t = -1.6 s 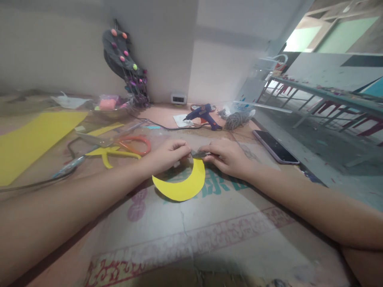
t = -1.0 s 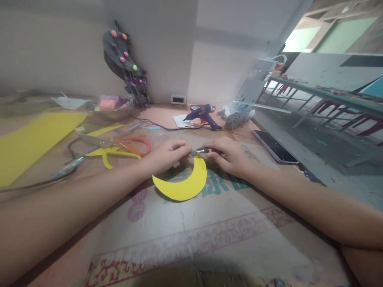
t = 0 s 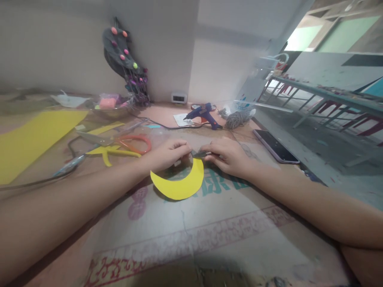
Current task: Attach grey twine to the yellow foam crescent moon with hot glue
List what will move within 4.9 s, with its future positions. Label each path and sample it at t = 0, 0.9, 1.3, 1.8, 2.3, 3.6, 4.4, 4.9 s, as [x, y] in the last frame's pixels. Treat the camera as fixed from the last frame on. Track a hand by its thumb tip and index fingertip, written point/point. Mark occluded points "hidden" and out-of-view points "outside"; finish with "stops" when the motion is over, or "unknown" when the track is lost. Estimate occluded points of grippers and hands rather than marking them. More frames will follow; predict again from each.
yellow foam crescent moon: [181, 190] [181, 189] [180, 187] [178, 187] [178, 188] [185, 184] [189, 177] [205, 143]
small dark thread snips: [202, 154] [201, 154] [202, 153] [202, 153] [201, 155] [215, 153] [217, 152] [227, 136]
left hand: [193, 148]/[188, 159] [194, 149]/[188, 160] [197, 150]/[188, 161] [195, 150]/[187, 162] [195, 150]/[187, 163] [196, 144]/[188, 157] [182, 138]/[182, 146] [203, 173]/[204, 177]
right hand: [205, 157]/[201, 152] [205, 156]/[201, 153] [205, 157]/[202, 152] [205, 158]/[201, 152] [204, 158]/[201, 153] [204, 157]/[206, 158] [206, 154]/[209, 160] [222, 128]/[226, 137]

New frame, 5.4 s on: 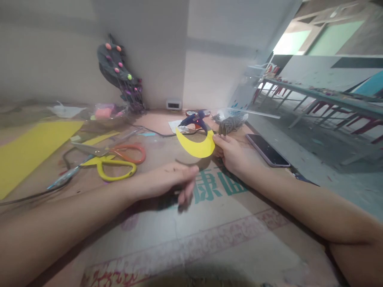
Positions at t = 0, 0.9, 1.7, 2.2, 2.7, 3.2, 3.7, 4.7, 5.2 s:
yellow foam crescent moon: [197, 149] [179, 191] [179, 195] [176, 198] [172, 205] stops
small dark thread snips: [218, 143] [208, 163] [207, 166] [205, 168] [199, 165] [197, 166] [197, 167] [196, 167] [199, 164]
left hand: [196, 164]/[182, 195] [192, 160]/[188, 165] [190, 160]/[186, 171] [189, 157]/[184, 169] [192, 164]/[187, 173] [190, 163]/[185, 173] stops
right hand: [212, 135]/[218, 144] [197, 165]/[204, 173] [196, 169]/[204, 176] [196, 172]/[202, 178] [203, 169]/[197, 162] stops

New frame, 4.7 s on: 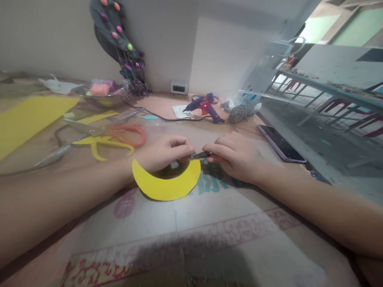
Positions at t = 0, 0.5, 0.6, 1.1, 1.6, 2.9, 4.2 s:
yellow foam crescent moon: [169, 190] [170, 193] [171, 193] [188, 193] [187, 195] [185, 194] [184, 195]
small dark thread snips: [202, 155] [205, 151] [207, 150] [216, 159] [214, 160] [205, 150] [206, 150]
left hand: [196, 150]/[189, 159] [196, 149]/[187, 159] [196, 147]/[187, 159] [201, 152]/[196, 156] [201, 156]/[198, 161] [195, 146]/[187, 159] [195, 145]/[186, 159]
right hand: [208, 158]/[204, 150] [211, 157]/[205, 149] [213, 155]/[206, 148] [203, 163]/[209, 168] [203, 164]/[209, 170] [209, 156]/[205, 149] [210, 154]/[206, 150]

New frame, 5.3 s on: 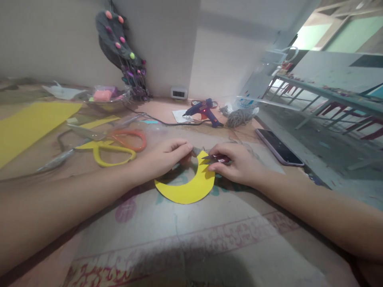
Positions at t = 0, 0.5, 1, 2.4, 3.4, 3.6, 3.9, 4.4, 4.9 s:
yellow foam crescent moon: [190, 192] [188, 191] [188, 191] [185, 190] [180, 202] stops
small dark thread snips: [215, 159] [214, 161] [214, 160] [215, 158] [203, 160] stops
left hand: [194, 146]/[187, 162] [199, 154]/[196, 158] [197, 152]/[193, 161] [195, 148]/[188, 159] [196, 159]/[190, 167] stops
right hand: [205, 167]/[209, 160] [206, 165]/[212, 168] [206, 164]/[212, 168] [206, 164]/[207, 163] [206, 165]/[203, 156] stops

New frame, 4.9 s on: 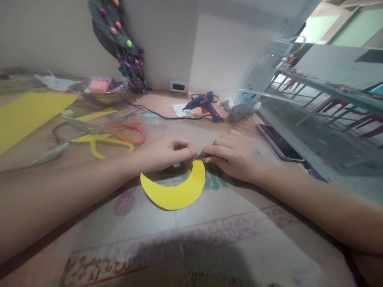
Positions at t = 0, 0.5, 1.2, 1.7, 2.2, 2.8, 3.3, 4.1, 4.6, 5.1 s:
yellow foam crescent moon: [177, 197] [179, 196] [178, 198] [179, 197] [179, 197] [179, 197] [183, 195] [185, 193] [183, 189] [177, 197]
small dark thread snips: [202, 155] [203, 154] [200, 157] [202, 157] [203, 156] [201, 157] [206, 150] [215, 161] [215, 158] [218, 160]
left hand: [195, 154]/[190, 163] [198, 153]/[190, 162] [196, 155]/[190, 163] [197, 154]/[190, 163] [197, 153]/[191, 162] [196, 154]/[190, 162] [199, 150]/[191, 161] [200, 155]/[195, 161] [198, 146]/[190, 157] [200, 153]/[191, 162]
right hand: [204, 159]/[204, 154] [207, 159]/[204, 151] [205, 161]/[203, 154] [205, 160]/[204, 154] [205, 162]/[204, 153] [205, 161]/[205, 155] [210, 155]/[207, 150] [208, 164]/[207, 166] [207, 160]/[206, 163] [209, 165]/[207, 160]

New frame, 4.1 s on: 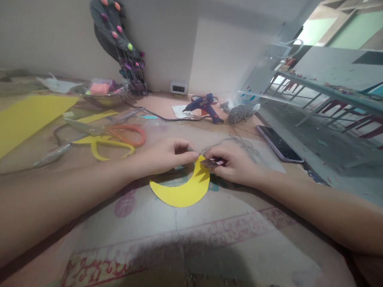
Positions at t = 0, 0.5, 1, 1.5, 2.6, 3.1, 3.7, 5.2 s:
yellow foam crescent moon: [186, 195] [183, 190] [177, 198] [177, 203] [176, 203] stops
small dark thread snips: [215, 162] [215, 159] [217, 162] [205, 157] [205, 157] [204, 157] stops
left hand: [200, 156]/[195, 163] [198, 148]/[190, 158] [199, 155]/[191, 163] [199, 157]/[192, 165] stops
right hand: [207, 166]/[206, 167] [207, 162]/[206, 164] [209, 167]/[207, 161] [209, 159]/[205, 156] [209, 161]/[206, 156] [209, 161]/[206, 155] [209, 160]/[205, 155] [208, 162]/[203, 157]

